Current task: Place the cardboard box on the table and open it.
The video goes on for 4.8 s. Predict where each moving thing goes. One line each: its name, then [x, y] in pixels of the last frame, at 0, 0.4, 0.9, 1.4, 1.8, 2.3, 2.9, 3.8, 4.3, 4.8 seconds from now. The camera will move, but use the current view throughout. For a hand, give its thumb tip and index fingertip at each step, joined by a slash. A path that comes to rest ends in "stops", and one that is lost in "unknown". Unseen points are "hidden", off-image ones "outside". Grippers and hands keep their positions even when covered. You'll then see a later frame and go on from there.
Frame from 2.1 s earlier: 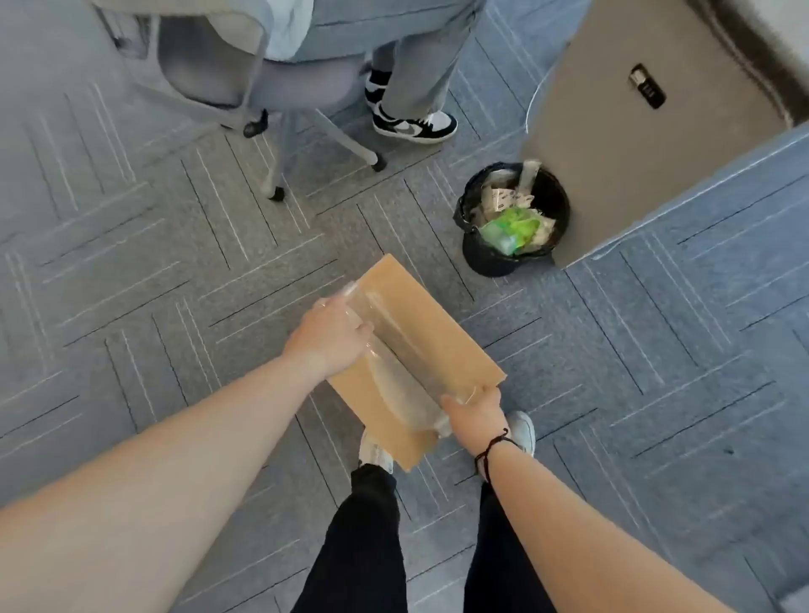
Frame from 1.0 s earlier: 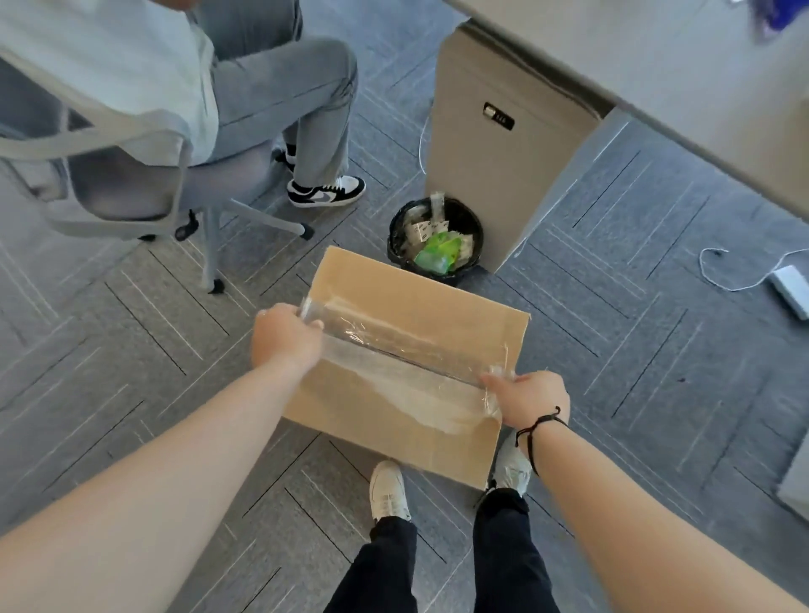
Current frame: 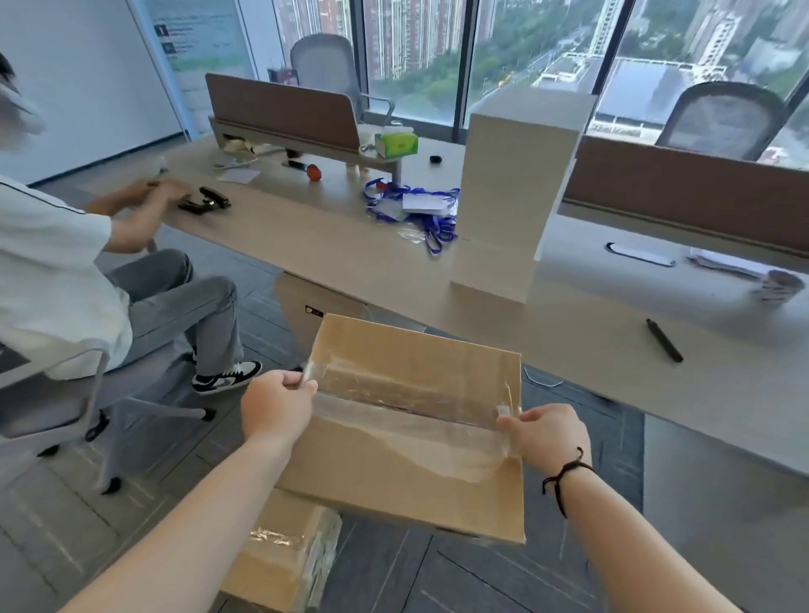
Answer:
brown cardboard box: [411, 423] [481, 395] [541, 354] [569, 355] [605, 346] [635, 339] [641, 337] [650, 351] [647, 344] [635, 348]
left hand: [307, 380]/[302, 378] [400, 342]/[396, 340] [476, 280]/[485, 282] [524, 283]/[528, 293] [581, 281]/[589, 287] [622, 273]/[636, 269] [659, 285]/[642, 271] [665, 284]/[651, 290] [678, 273]/[676, 246] [661, 249]/[647, 227]
right hand: [504, 419]/[517, 439] [600, 386]/[608, 415] [644, 338]/[652, 351] [681, 333]/[682, 340] [735, 321]/[725, 319] [768, 308]/[773, 304] [702, 302]/[709, 300] [723, 319]/[713, 326] [721, 296]/[727, 284] [723, 271]/[737, 257]

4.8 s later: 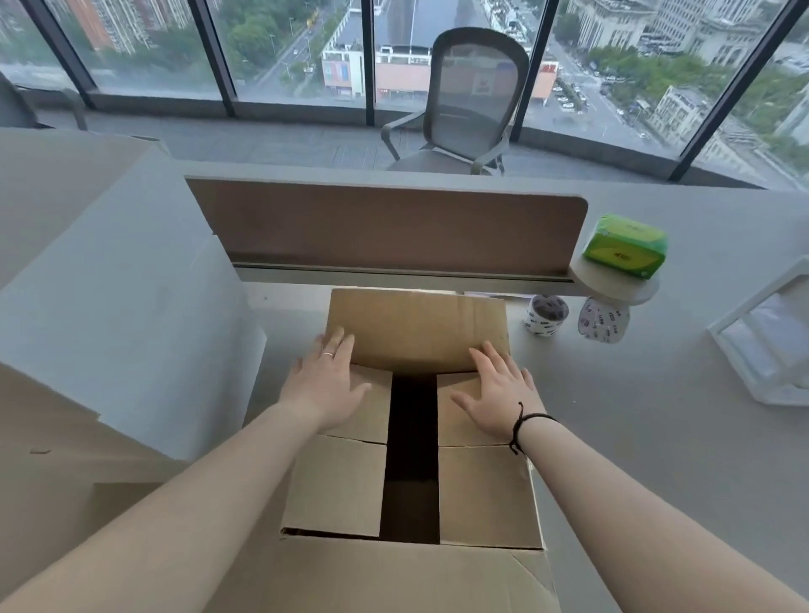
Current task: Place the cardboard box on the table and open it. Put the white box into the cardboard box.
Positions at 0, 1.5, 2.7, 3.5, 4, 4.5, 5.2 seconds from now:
brown cardboard box: [412, 455] [410, 452] [399, 395] stops
plain white box: [76, 253] [76, 253] [76, 253] [43, 259] [50, 284] [149, 299] [421, 434]
left hand: [368, 377]/[350, 332] [316, 462]/[283, 400] [48, 253]/[51, 191] outside outside outside [344, 421]/[347, 344]
right hand: [455, 389]/[472, 347] [504, 463]/[540, 410] [127, 262]/[174, 221] [103, 154]/[145, 147] [150, 176]/[161, 189] [304, 252]/[301, 260] [551, 482]/[537, 480]

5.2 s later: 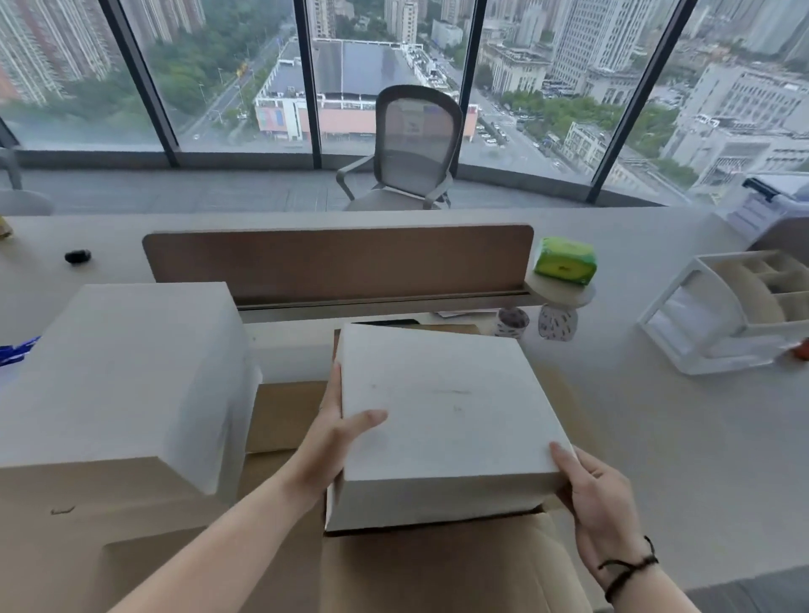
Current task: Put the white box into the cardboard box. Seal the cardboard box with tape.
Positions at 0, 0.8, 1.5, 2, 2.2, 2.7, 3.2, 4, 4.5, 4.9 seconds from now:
brown cardboard box: [430, 543] [430, 543] [482, 446] [454, 452] [443, 452] [411, 453] [409, 455] [428, 467] [448, 487] [450, 459]
plain white box: [442, 423] [426, 449] [443, 443] [416, 450] stops
left hand: [388, 416]/[377, 357] [383, 470]/[361, 426] [439, 478]/[415, 431] [386, 453]/[381, 424] [358, 455]/[354, 441] [273, 441]/[242, 446] [380, 447]/[369, 418] [372, 480]/[369, 437] [334, 553]/[320, 490] [330, 515]/[329, 489]
right hand: [547, 445]/[536, 448] [502, 476]/[512, 490] [552, 389]/[550, 397] [445, 455]/[442, 414] [442, 458]/[443, 414] [442, 457]/[445, 414] [440, 457]/[443, 415] [444, 460]/[443, 417] [548, 525]/[523, 471] [535, 489]/[533, 467]

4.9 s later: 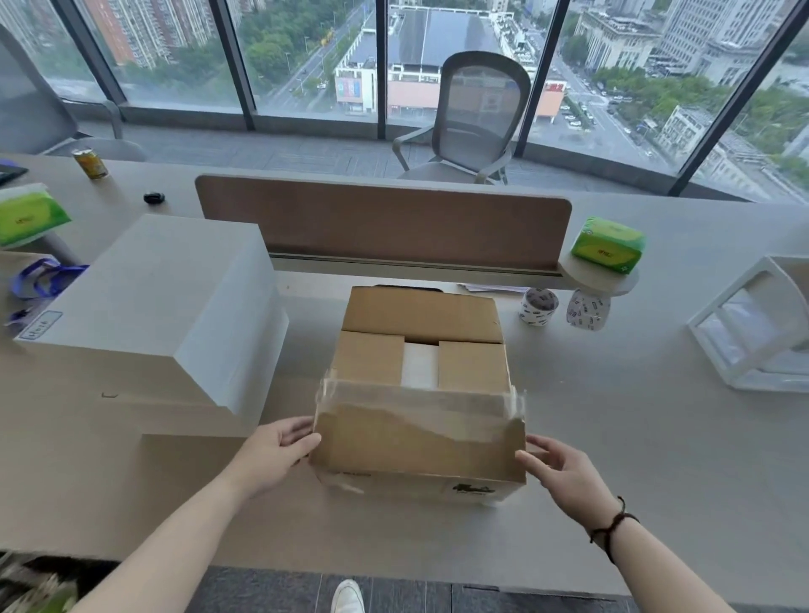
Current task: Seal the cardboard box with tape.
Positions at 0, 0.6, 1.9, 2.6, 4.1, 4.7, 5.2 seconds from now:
roll of clear packing tape: [588, 311] [588, 311] [588, 311] [588, 311] [603, 305] [592, 303] [526, 325]
left hand: [317, 441]/[320, 419] [348, 386]/[328, 367] [346, 381]/[347, 347] [460, 357]/[457, 332] [584, 282]/[585, 285] [586, 251]/[577, 271] [511, 275]/[511, 280]
right hand: [515, 458]/[521, 440] [487, 402]/[523, 380] [483, 403]/[492, 369] [527, 353]/[534, 344] [612, 292]/[619, 285] [594, 271]/[585, 270] [519, 292]/[510, 289]

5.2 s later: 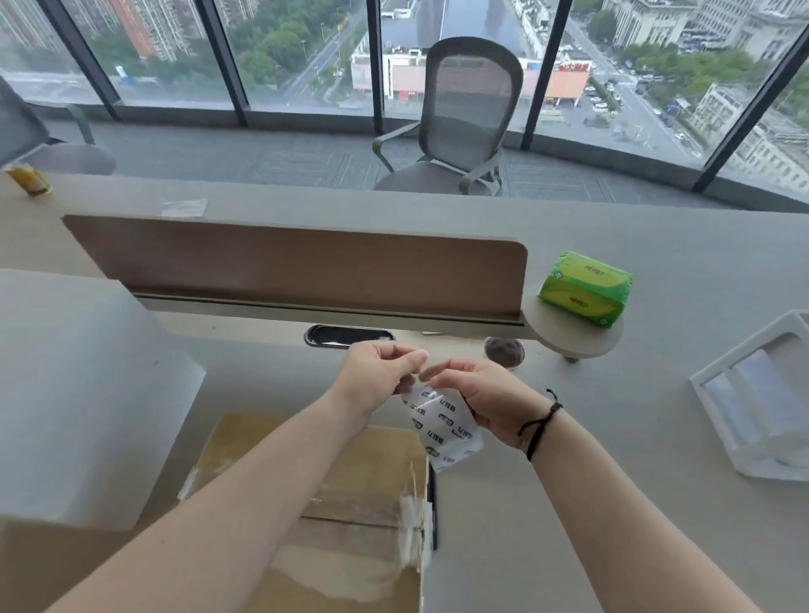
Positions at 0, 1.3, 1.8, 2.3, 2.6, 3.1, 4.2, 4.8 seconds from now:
roll of clear packing tape: [444, 425] [226, 520] [215, 496] [216, 495] [234, 493] [175, 507] [145, 495] [181, 498]
left hand: [424, 358]/[424, 364] [133, 476]/[133, 480] [147, 488]/[156, 487] [173, 495]/[174, 499] [190, 498]/[196, 501] [189, 499]/[207, 499] [183, 510]/[187, 501] [190, 500]/[200, 488]
right hand: [431, 385]/[418, 382] [171, 483]/[216, 486] [126, 475]/[200, 482] [145, 466]/[174, 482] [154, 464]/[189, 483] [128, 474]/[173, 490] [102, 471]/[125, 467] [128, 474]/[188, 475]

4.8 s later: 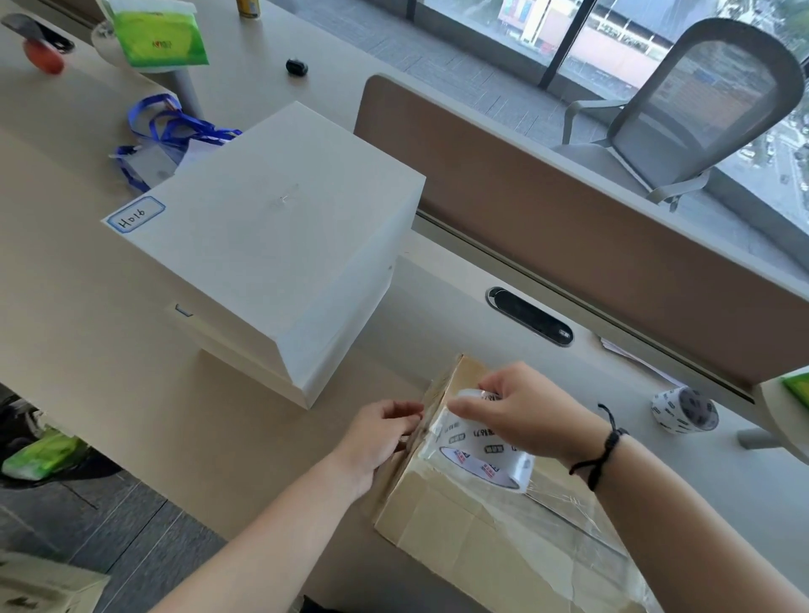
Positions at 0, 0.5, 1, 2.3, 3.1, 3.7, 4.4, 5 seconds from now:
roll of clear packing tape: [485, 446] [475, 456] [474, 456] [503, 477] [502, 469] [504, 464] [550, 497] [568, 518]
left hand: [421, 425]/[424, 416] [441, 471]/[460, 399] [437, 472]/[458, 399] [431, 456]/[454, 413] [453, 414]/[447, 389] [464, 389]/[459, 409] [464, 385]/[448, 399] [467, 384]/[443, 381]
right hand: [445, 399]/[483, 422] [453, 418]/[480, 447] [451, 417]/[481, 452] [481, 436]/[513, 467] [466, 427]/[514, 439] [502, 428]/[540, 473] [530, 450]/[581, 487] [536, 451]/[585, 488]

